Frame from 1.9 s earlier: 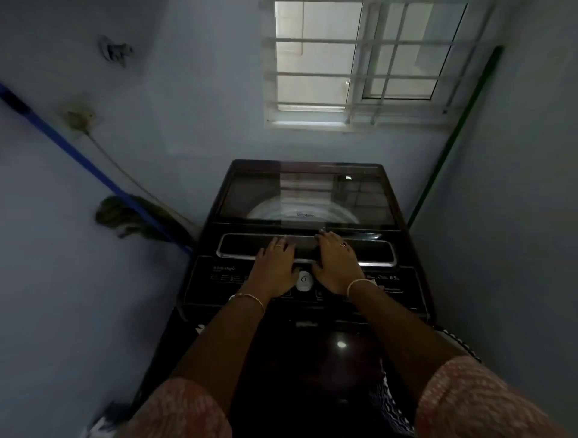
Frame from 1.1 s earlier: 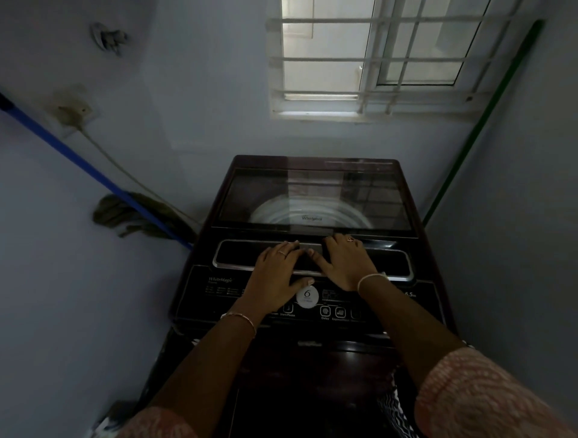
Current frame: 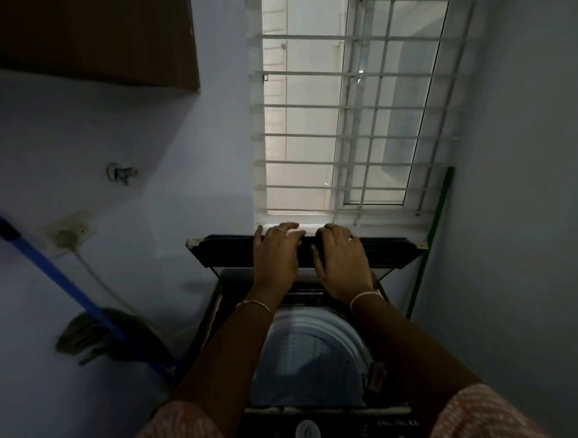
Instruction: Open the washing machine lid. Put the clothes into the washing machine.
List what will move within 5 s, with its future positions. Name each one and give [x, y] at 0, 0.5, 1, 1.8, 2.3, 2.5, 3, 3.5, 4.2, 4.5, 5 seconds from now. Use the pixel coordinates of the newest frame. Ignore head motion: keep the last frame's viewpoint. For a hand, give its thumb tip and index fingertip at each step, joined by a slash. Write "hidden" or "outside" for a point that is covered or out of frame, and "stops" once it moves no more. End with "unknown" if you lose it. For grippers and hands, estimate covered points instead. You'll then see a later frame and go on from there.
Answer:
glass washing machine lid: [307, 269] [304, 249] [302, 235] [301, 240] [302, 240] [300, 232] [300, 232] [300, 232] [300, 232] [300, 232] hidden
left hand: [294, 241]/[302, 231] [298, 221]/[297, 197] [302, 213]/[292, 181] [298, 209]/[292, 178] [299, 210]/[292, 182] [302, 217]/[294, 188] [315, 271]/[302, 245] [350, 358]/[335, 332] outside outside outside
right hand: [315, 246]/[319, 238] [303, 245]/[313, 202] [301, 214]/[307, 183] [301, 208]/[305, 178] [301, 213]/[304, 184] [304, 221]/[305, 193] [316, 279]/[318, 249] [357, 373]/[357, 337] outside outside outside

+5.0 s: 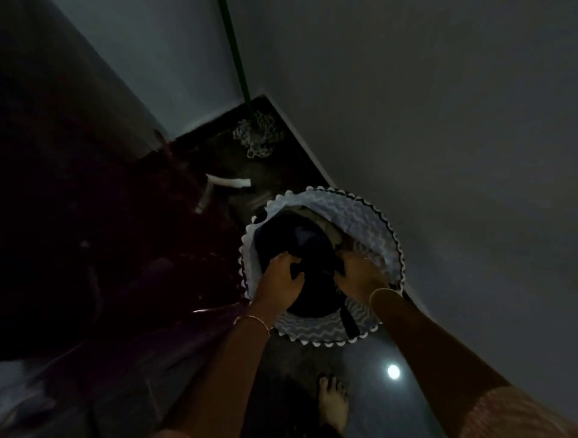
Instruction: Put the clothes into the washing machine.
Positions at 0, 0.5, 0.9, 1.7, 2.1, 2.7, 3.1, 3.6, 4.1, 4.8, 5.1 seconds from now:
black drawstring trousers: [307, 262] [304, 261] [300, 264] [297, 261] [299, 263] [298, 264] [300, 264] [307, 277] [291, 306] [279, 329] [302, 322]
left hand: [301, 274]/[298, 262] [292, 259]/[291, 246] [294, 262]/[287, 251] [287, 251]/[283, 245] [287, 245]/[273, 236] [284, 240]/[280, 239] [285, 244]/[282, 243] [305, 252]/[299, 238] [312, 139]/[295, 108] unknown
right hand: [332, 272]/[333, 262] [317, 254]/[314, 244] [307, 259]/[308, 253] [306, 260]/[297, 260] [305, 260]/[300, 254] [304, 265]/[299, 256] [307, 260]/[315, 235] [285, 273]/[309, 246] [292, 270]/[317, 236] [324, 130]/[309, 80] unknown

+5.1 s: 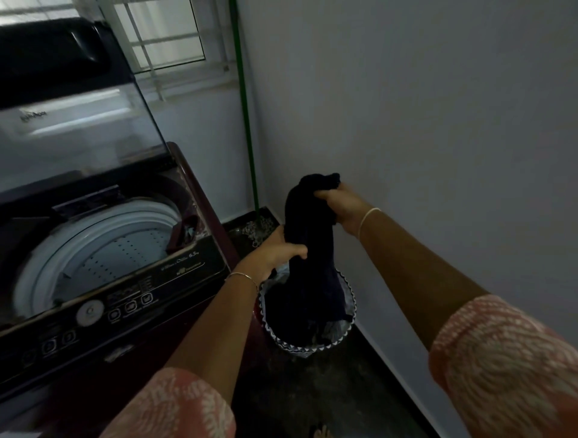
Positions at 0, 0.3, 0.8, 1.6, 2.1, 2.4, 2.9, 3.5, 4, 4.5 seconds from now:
black drawstring trousers: [312, 257] [309, 242] [311, 239] [301, 228] [315, 220] [306, 204] [301, 196] [288, 188] [275, 189] [290, 171]
left hand: [308, 258]/[302, 233] [309, 229]/[298, 220] [297, 184]/[297, 180] [290, 163]/[288, 166] [288, 210]/[286, 216] [322, 172]/[295, 149] [294, 126]/[289, 122] [273, 105]/[278, 109] [249, 117]/[246, 127] [291, 153]/[280, 140]
right hand: [314, 193]/[314, 190] [306, 169]/[311, 174] [316, 179]/[326, 173] [327, 242]/[328, 248] [339, 136]/[330, 137] [316, 111]/[308, 108] [308, 169]/[324, 166] [314, 222]/[296, 201] [320, 184]/[315, 169] [300, 86]/[297, 78]

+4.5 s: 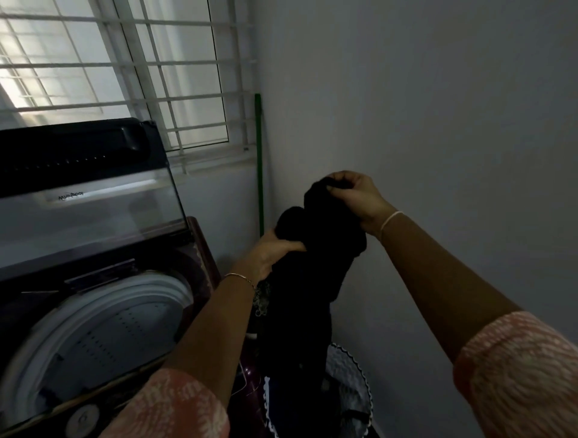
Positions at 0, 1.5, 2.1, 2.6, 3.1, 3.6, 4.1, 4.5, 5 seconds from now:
black drawstring trousers: [312, 266] [321, 229] [322, 241] [317, 214] [302, 221] [297, 218] [302, 219] [293, 210] [305, 218]
left hand: [314, 249]/[301, 232] [285, 177]/[290, 186] [321, 233]/[302, 243] [333, 218]/[291, 197] [290, 192]/[278, 191] [261, 185]/[279, 193] [277, 228]/[286, 228] [285, 219]/[300, 230] [299, 222]/[318, 245]
right hand: [324, 191]/[323, 185] [334, 263]/[338, 250] [330, 200]/[324, 185] [332, 166]/[320, 165] [308, 256]/[312, 223] [313, 226]/[320, 211] [318, 186]/[318, 177] [294, 190]/[306, 174] [317, 189]/[316, 181]

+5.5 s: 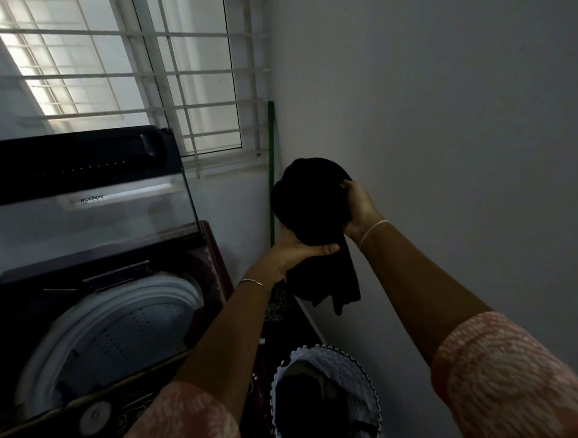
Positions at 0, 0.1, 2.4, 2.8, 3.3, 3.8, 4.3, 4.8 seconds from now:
black drawstring trousers: [314, 217] [313, 215] [111, 324] [120, 360] [121, 376] [121, 376] hidden hidden
left hand: [340, 249]/[313, 218] [341, 243]/[314, 215] [101, 307]/[117, 308] [115, 340]/[124, 338] [124, 323]/[132, 328] [196, 277]/[204, 274] [314, 317]/[323, 319] [303, 362]/[305, 365]
right hand: [334, 183]/[319, 184] [333, 185]/[318, 185] [126, 299]/[114, 305] [131, 340]/[125, 342] [125, 316]/[122, 322] [218, 273]/[209, 270] [354, 334]/[347, 332] [348, 369]/[340, 368]

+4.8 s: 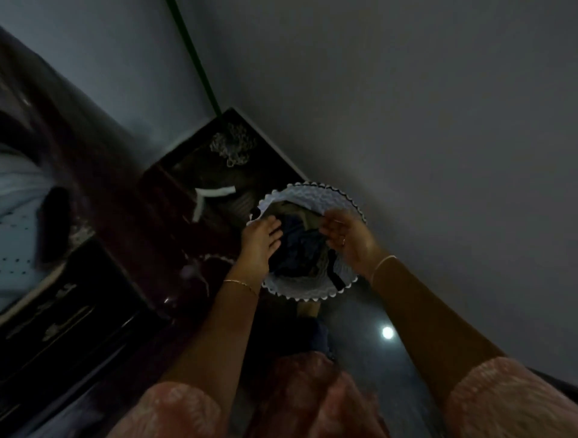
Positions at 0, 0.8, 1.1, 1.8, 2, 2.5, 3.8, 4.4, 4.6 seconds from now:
blue striped shirt: [296, 247] [286, 238] [293, 235] [314, 204] [312, 200] [312, 159] [244, 11] outside hidden
left hand: [270, 219]/[276, 219] [294, 259]/[290, 251] [287, 242]/[289, 239] [310, 190]/[308, 186] [309, 177]/[309, 169] [260, 158]/[271, 156] outside unknown
right hand: [331, 214]/[321, 217] [319, 239]/[310, 247] [324, 238]/[313, 239] [292, 260]/[311, 200] [290, 233]/[318, 196] [340, 137]/[334, 135] unknown

